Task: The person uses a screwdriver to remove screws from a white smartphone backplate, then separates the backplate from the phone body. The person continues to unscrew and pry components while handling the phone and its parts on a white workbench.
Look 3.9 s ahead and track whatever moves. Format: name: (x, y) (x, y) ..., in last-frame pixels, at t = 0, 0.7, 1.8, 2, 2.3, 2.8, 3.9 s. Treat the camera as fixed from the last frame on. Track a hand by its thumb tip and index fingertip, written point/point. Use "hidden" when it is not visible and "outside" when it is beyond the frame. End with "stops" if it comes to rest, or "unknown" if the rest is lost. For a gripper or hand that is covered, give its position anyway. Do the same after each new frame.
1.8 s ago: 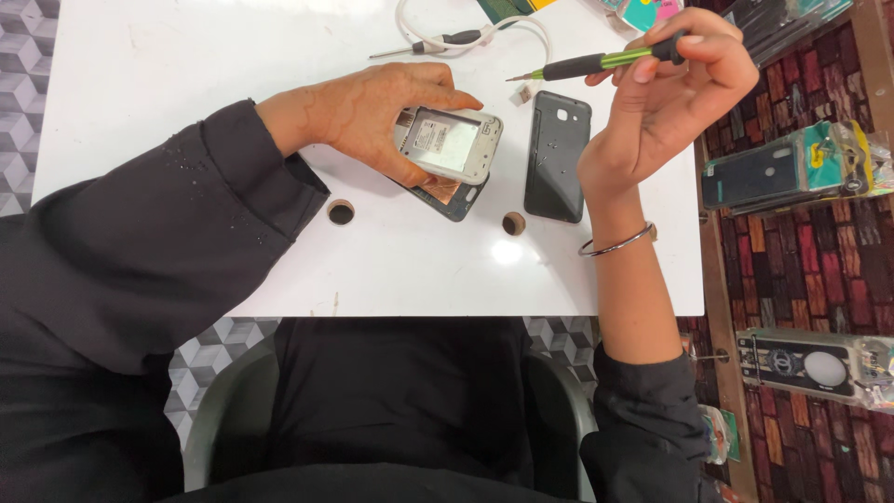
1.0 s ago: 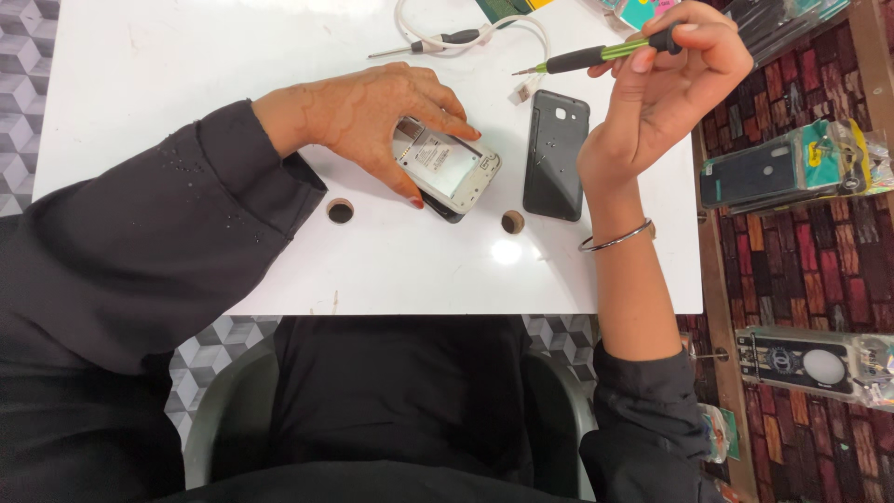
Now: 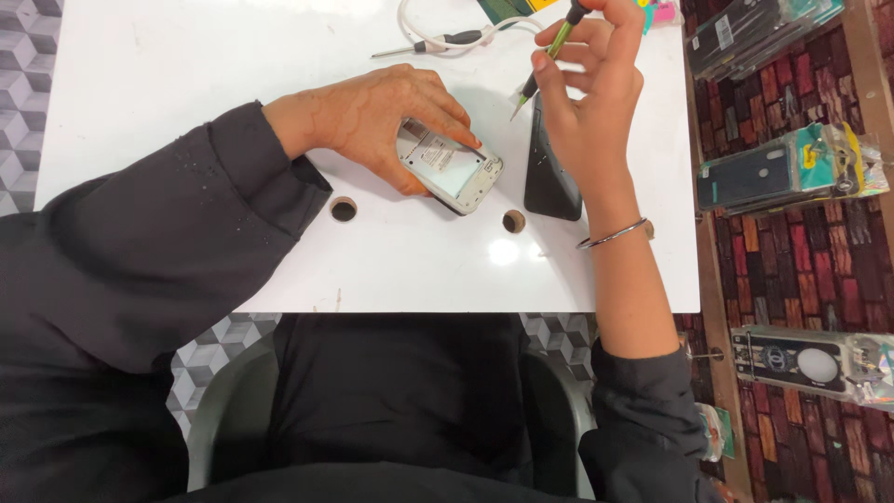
green and black screwdriver: (549, 56) (549, 87) (507, 122) (507, 122) (506, 124) (525, 103) (539, 86)
white phone body frame: (437, 158) (437, 157) (430, 155) (431, 155) (431, 155) (432, 130) (433, 126)
left hand: (415, 192)/(472, 151) (420, 203)/(467, 151) (424, 205)/(459, 161) (423, 205)/(458, 160) (424, 201)/(457, 158) (437, 174)/(458, 125) (450, 170)/(468, 131)
right hand: (543, 51)/(582, 11) (547, 66)/(598, 26) (504, 110)/(540, 71) (504, 110)/(542, 71) (500, 121)/(536, 78) (539, 78)/(562, 53) (549, 57)/(583, 36)

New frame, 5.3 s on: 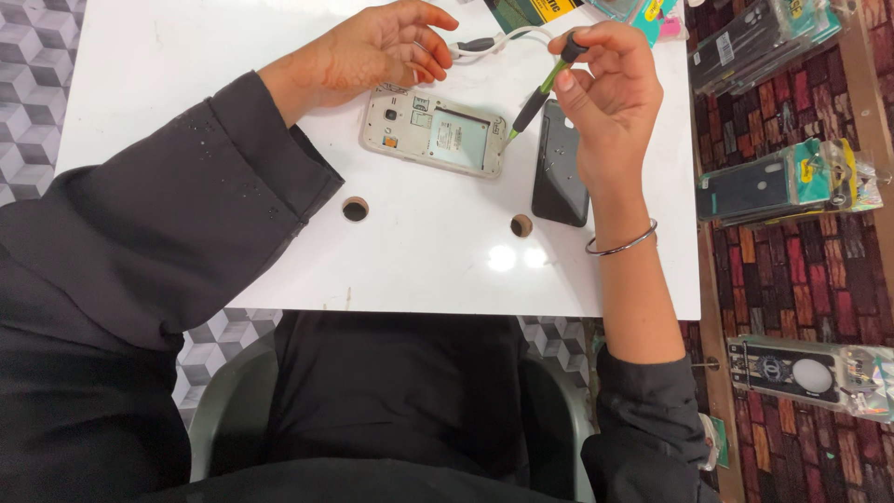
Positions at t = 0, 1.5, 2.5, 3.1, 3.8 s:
left hand: (407, 89)/(455, 27) (422, 83)/(459, 38) (456, 152)/(469, 121) (458, 182)/(487, 163) (459, 189)/(489, 162)
right hand: (554, 75)/(579, 50) (558, 84)/(583, 66) (561, 78)/(590, 58) (539, 87)/(578, 65) (542, 94)/(577, 65)

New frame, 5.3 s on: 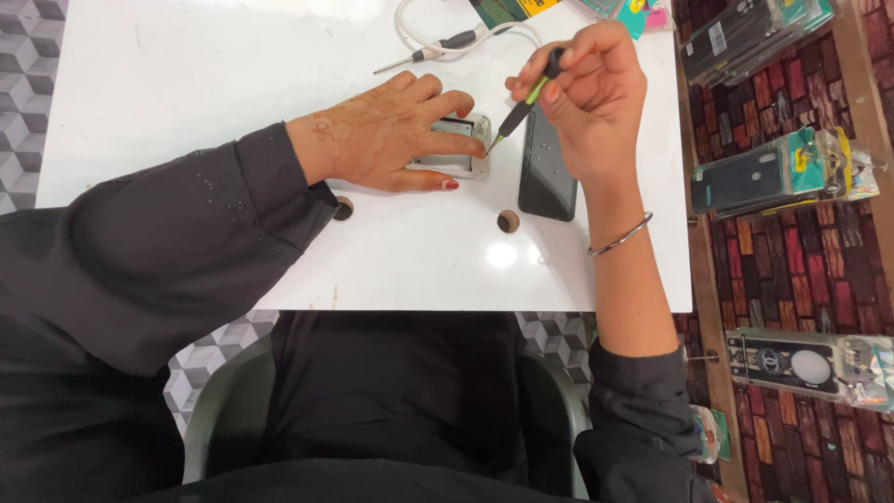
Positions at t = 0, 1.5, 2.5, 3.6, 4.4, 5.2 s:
green and black screwdriver: (525, 102) (537, 95) (530, 85) (530, 87) (544, 69) (515, 134)
right hand: (537, 83)/(568, 64) (532, 78)/(579, 46) (523, 95)/(572, 28) (515, 99)/(571, 35) (538, 78)/(565, 14) (501, 158)/(498, 88)

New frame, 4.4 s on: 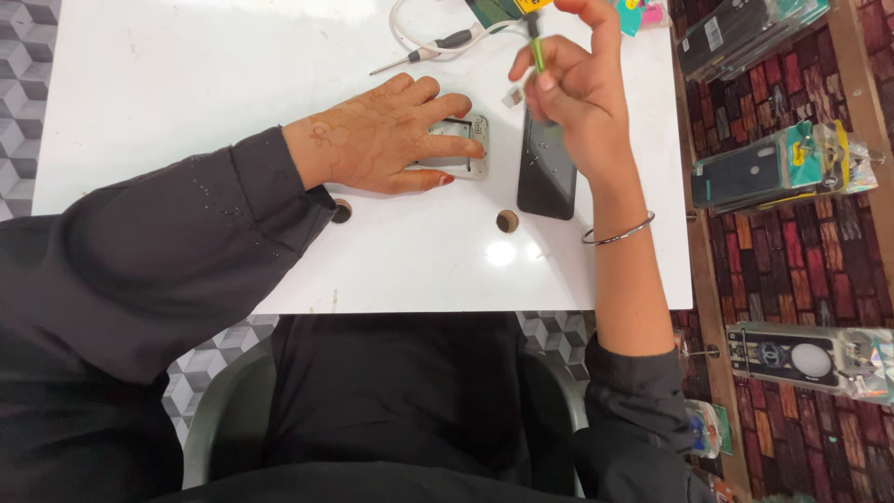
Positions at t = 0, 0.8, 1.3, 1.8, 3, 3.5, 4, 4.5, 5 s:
green and black screwdriver: (539, 67) (512, 133) (499, 138) (484, 130) (556, 115) (536, 86) (488, 127) (493, 160) (515, 156)
white phone body frame: (422, 144) (422, 144) (422, 144) (422, 143) (421, 135) (426, 100) (410, 56) (395, 70) (397, 70)
copper-backed phone display panel: hidden hidden hidden hidden hidden (425, 148) (416, 140) (408, 129) (410, 138)
left hand: (443, 181)/(477, 157) (443, 181)/(478, 155) (441, 184)/(440, 153) (441, 181)/(433, 140) (435, 177)/(436, 104) (443, 136)/(420, 70) (422, 87)/(401, 16) (409, 58)/(434, 26) (398, 43)/(435, 40)
right hand: (533, 77)/(559, 11) (498, 157)/(492, 88) (489, 149)/(495, 100) (489, 142)/(484, 121) (559, 125)/(557, 97) (515, 80)/(527, 67) (442, 182)/(452, 113) (468, 135)/(462, 132) (442, 143)/(464, 131)

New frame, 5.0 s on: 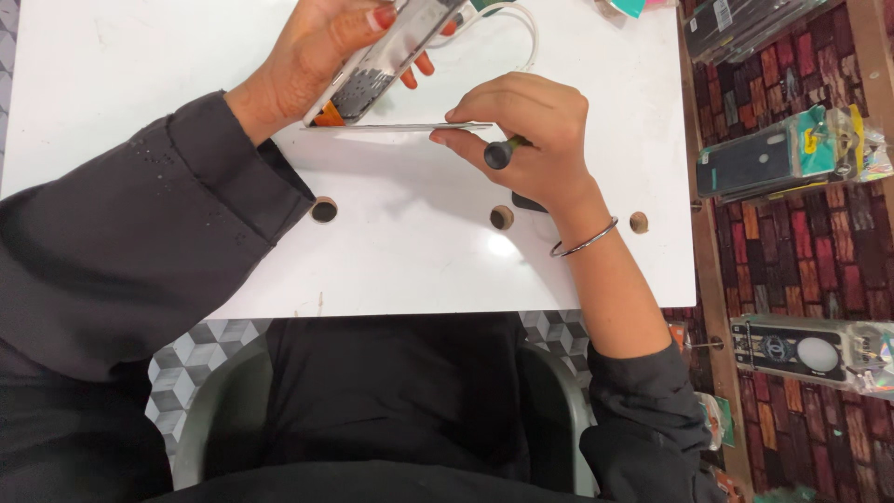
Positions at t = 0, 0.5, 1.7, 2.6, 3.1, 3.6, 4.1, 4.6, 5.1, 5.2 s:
green and black screwdriver: (511, 145) (503, 136) (475, 151) (431, 190) (511, 142) (532, 136) (479, 144) (475, 142) (469, 149) (469, 148)
white phone body frame: (387, 56) (403, 94) (401, 139) (415, 133) (424, 128) (433, 121) (435, 89) (430, 89) (427, 74) (421, 66)
copper-backed phone display panel: (402, 127) (410, 132) hidden hidden hidden (432, 155) (434, 134) stops
left hand: (387, 26)/(427, 23) (424, 112)/(425, 58) (414, 121)/(396, 88) (419, 102)/(405, 81) (440, 180)/(415, 85) (438, 154)/(410, 80) (447, 120)/(405, 47) (443, 118)/(410, 45) (433, 86)/(423, 50) (425, 64)/(431, 50)
right hand: (435, 131)/(457, 119) (459, 125)/(484, 113) (425, 183)/(438, 146) (433, 188)/(418, 164) (461, 120)/(499, 107) (487, 104)/(515, 107) (422, 171)/(431, 139) (428, 158)/(430, 156) (426, 172)/(424, 157) (423, 174)/(429, 156)

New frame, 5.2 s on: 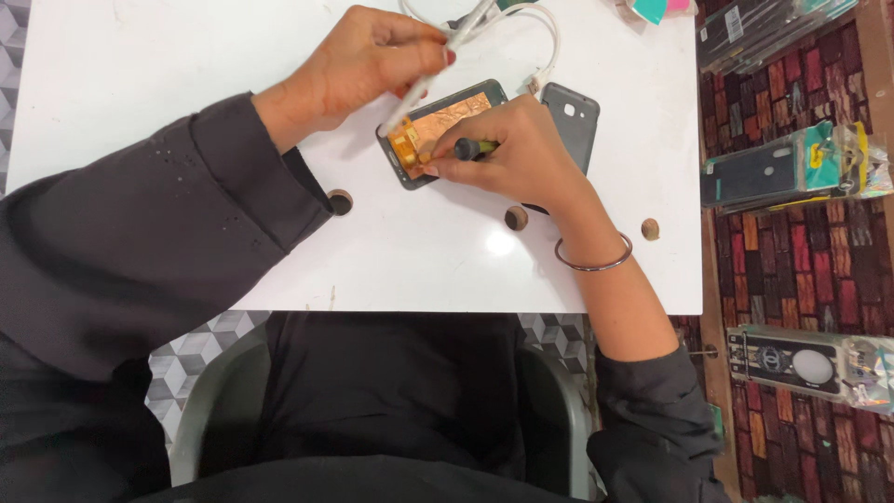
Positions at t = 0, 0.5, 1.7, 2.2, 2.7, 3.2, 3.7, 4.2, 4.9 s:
green and black screwdriver: (483, 147) (571, 93) (589, 68) (578, 73) (588, 70) (599, 69) (595, 86) (599, 85) (601, 75)
white phone body frame: (437, 61) (452, 76) (462, 36) (459, 34) (464, 35) (464, 37) (457, 29) (458, 29) (471, 37)
left hand: (443, 60)/(447, 46) (429, 33)/(470, 63) outside/(443, 29) (446, 35)/(437, 42) (449, 40)/(447, 37) (448, 43)/(447, 37) (431, 24)/(434, 26) (433, 22)/(434, 29) (454, 59)/(444, 51)
right hand: (435, 171)/(442, 154) (507, 48)/(562, 9) (565, 30)/(553, 82) (549, 32)/(540, 48) (560, 31)/(550, 60) (585, 30)/(563, 76) (555, 56)/(540, 32) (560, 44)/(545, 26) (568, 34)/(558, 7)

